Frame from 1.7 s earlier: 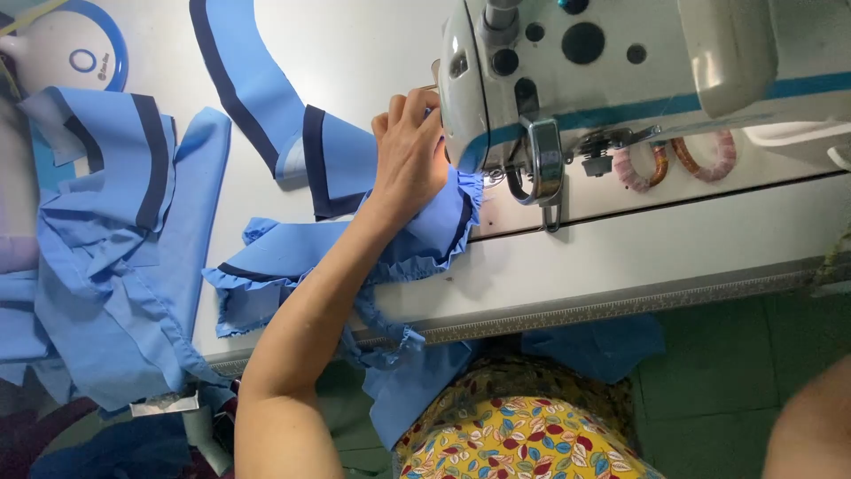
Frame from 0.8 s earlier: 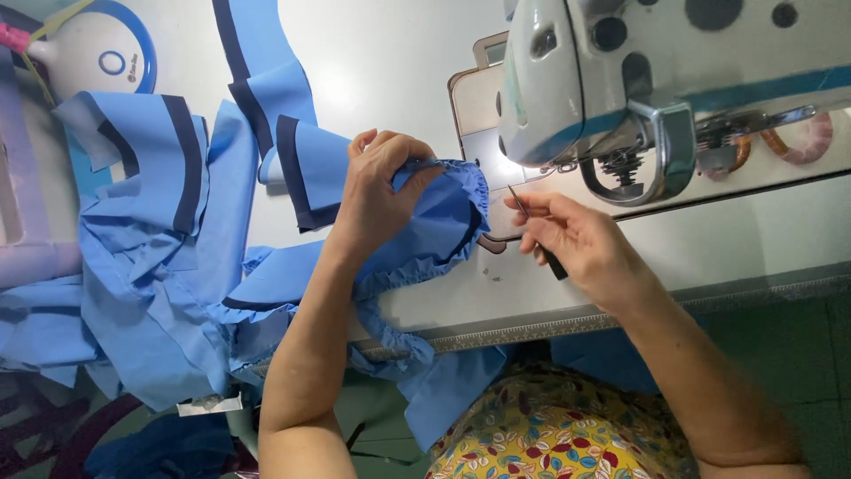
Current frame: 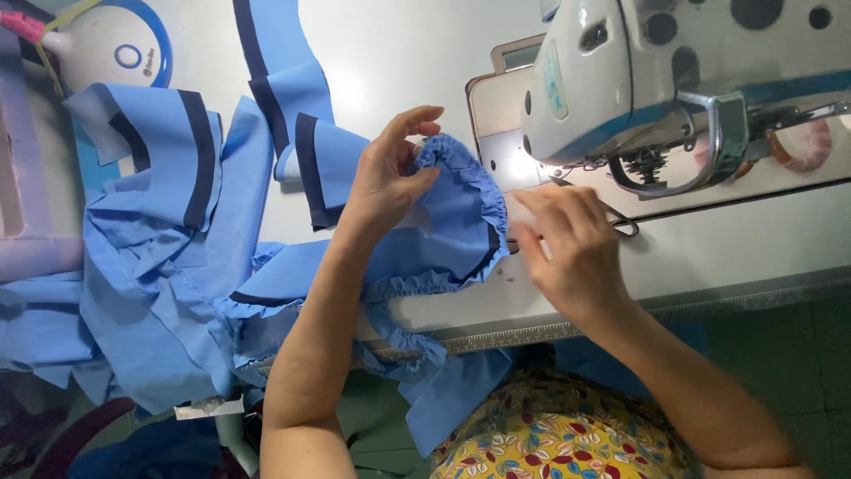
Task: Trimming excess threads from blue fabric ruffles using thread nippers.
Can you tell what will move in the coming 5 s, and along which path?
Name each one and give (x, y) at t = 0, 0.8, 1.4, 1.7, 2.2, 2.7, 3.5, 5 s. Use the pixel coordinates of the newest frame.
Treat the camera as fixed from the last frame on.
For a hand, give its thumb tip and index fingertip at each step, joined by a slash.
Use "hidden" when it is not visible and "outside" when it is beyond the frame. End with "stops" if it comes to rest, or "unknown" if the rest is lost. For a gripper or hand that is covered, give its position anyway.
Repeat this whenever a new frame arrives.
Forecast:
blue ruffled collar with navy trim: (419, 246) (405, 245) (409, 245) (408, 243) (393, 230) (381, 225) (398, 221) (386, 204)
left hand: (433, 177)/(438, 115) (403, 130)/(410, 127) (402, 128)/(403, 120) (375, 114)/(388, 97) (367, 112)/(359, 85) (326, 99)/(316, 76) (430, 146)/(401, 167) (368, 97)/(365, 122)
right hand: (512, 217)/(511, 192) (466, 146)/(460, 132) (444, 175)/(451, 154) (451, 164)/(453, 146) (439, 180)/(440, 150) (427, 203)/(424, 165) (438, 170)/(441, 151) (400, 189)/(395, 150)

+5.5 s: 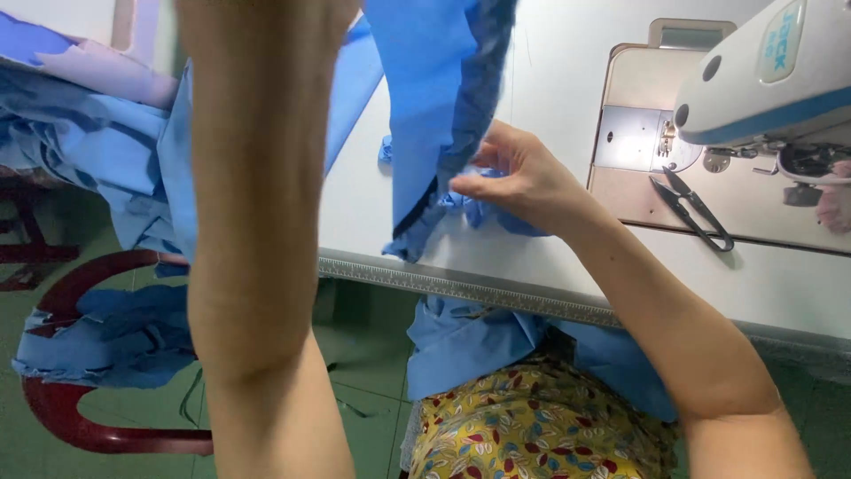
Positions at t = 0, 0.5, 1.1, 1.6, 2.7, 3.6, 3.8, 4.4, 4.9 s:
blue ruffled collar with navy trim: (438, 153) (393, 159) (394, 162) (394, 151) (410, 143) (438, 123) (448, 84) (434, 106) (390, 109)
black thread nippers: (693, 210) (624, 221) (544, 232) (538, 174) (586, 214) (625, 209) (717, 203) (665, 211) (606, 112)
gathered blue ruffle strip: (492, 213) (544, 183) (544, 183) (523, 111) (550, 69) stops
right hand: (455, 187)/(443, 150) (609, 240)/(638, 187) (547, 240)/(535, 212) (554, 188)/(543, 155) (549, 202)/(548, 194) (584, 198)/(583, 199) (658, 199)/(632, 199) (616, 212)/(615, 205) (594, 130)/(580, 107)

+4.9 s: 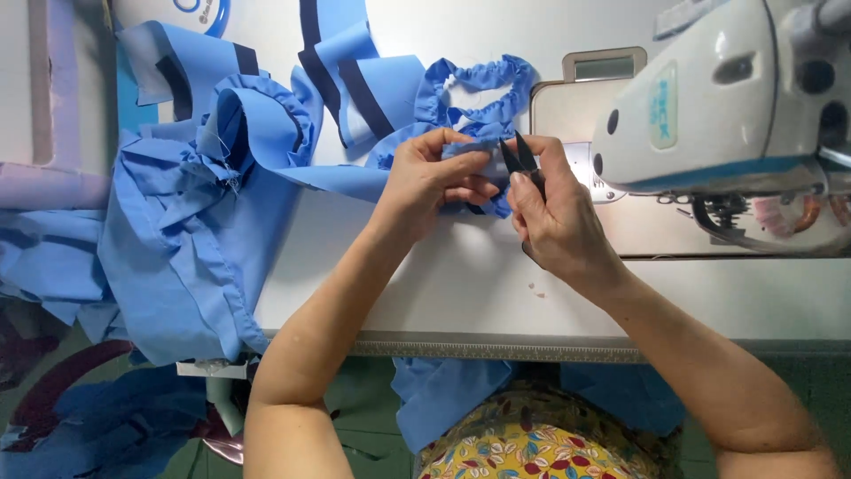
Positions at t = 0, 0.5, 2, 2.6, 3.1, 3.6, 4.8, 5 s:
left hand: (490, 158)/(482, 147) (478, 154)/(490, 142) (477, 142)/(500, 146) (483, 152)/(501, 154) (476, 149)/(494, 154) (483, 153)/(496, 157) (479, 150)/(497, 163) (487, 158)/(501, 168)
right hand: (520, 181)/(504, 158) (512, 177)/(501, 143) (507, 188)/(506, 143) (522, 162)/(511, 150) (503, 183)/(498, 142) (522, 165)/(511, 155) (519, 163)/(510, 144) (503, 177)/(515, 156)

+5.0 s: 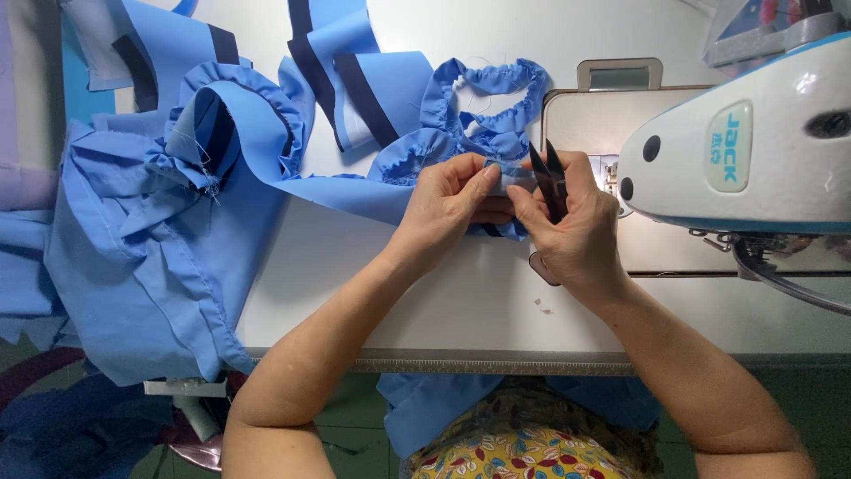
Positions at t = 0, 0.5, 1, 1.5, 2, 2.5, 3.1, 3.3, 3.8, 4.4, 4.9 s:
blue ruffled collar with navy trim: (335, 194) (330, 193) (331, 187) (304, 172) (317, 169) (325, 185) stops
black thread nippers: (552, 178) (552, 179) (526, 188) (559, 165) (556, 168) (533, 191) (529, 191) (531, 190) (553, 178) (550, 178) (533, 193)
left hand: (498, 170)/(510, 180) (510, 188)/(511, 180) (514, 205)/(506, 214) (483, 171)/(481, 175) (485, 180)/(489, 118) (493, 179)/(499, 170) (491, 178)/(500, 165) (494, 179)/(502, 176) (501, 186)/(506, 183) (504, 196)/(509, 185) (492, 177)/(501, 160)
right hand: (515, 192)/(529, 170) (520, 187)/(523, 184) (522, 185)/(529, 187) (540, 168)/(547, 157) (519, 183)/(518, 178) (521, 200)/(510, 160) (518, 198)/(503, 162) (520, 193)/(502, 172) (538, 181)/(518, 165) (534, 180)/(537, 175) (521, 198)/(507, 161)

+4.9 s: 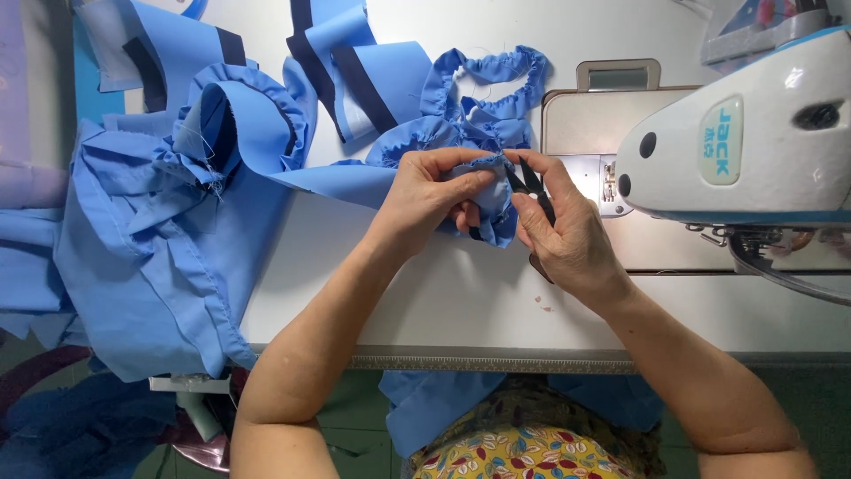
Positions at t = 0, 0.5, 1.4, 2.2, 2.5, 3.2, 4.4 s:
black thread nippers: (533, 190) (549, 179) (545, 178) (557, 162) (546, 171) (534, 190) (532, 189)
left hand: (493, 174)/(501, 158) (500, 184)/(506, 174) (501, 188)/(504, 178) (485, 189)/(487, 167) (496, 196)/(500, 180) (488, 172)/(497, 166) (490, 170)/(497, 169)
right hand: (521, 195)/(508, 159) (526, 182)/(524, 165) (513, 190)/(516, 177) (527, 174)/(517, 169) (520, 182)/(515, 175) (519, 200)/(507, 167) (520, 196)/(501, 167)

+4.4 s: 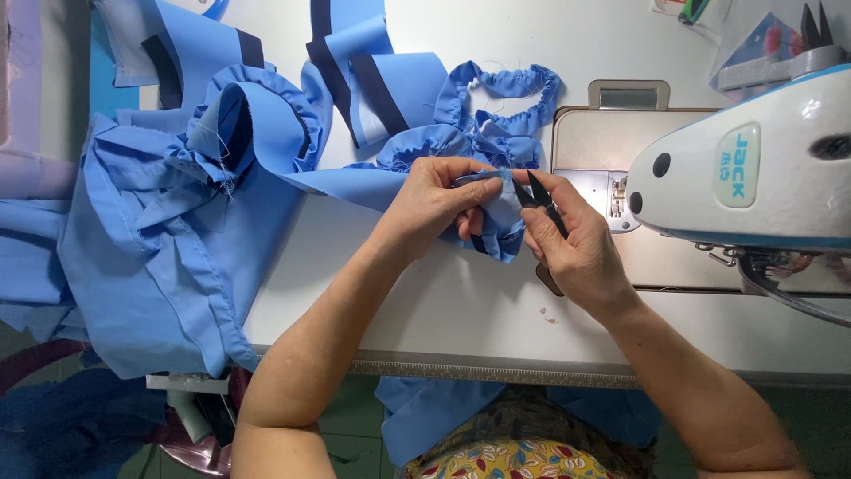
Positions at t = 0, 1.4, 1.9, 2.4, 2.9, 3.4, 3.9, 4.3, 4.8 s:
blue ruffled collar with navy trim: (339, 186) (346, 182) (340, 172) (347, 165) (336, 162) (342, 173) (336, 167) stops
black thread nippers: (543, 202) (558, 193) (566, 182) (569, 174) (585, 166) (570, 177) (549, 205) (545, 204) (563, 190)
left hand: (502, 182)/(508, 181) (508, 211)/(514, 183) (501, 209)/(499, 192) (505, 218)/(513, 190) (489, 244)/(490, 238) (508, 248)/(513, 203) (505, 225)/(498, 207) (497, 200)/(494, 191) (498, 188)/(499, 182)
right hand: (531, 209)/(513, 179) (522, 207)/(534, 189) (520, 185)/(521, 198) (538, 189)/(534, 189) (554, 173)/(550, 179) (542, 185)/(544, 156) (524, 226)/(510, 201) (520, 217)/(516, 215) (530, 197)/(524, 190)

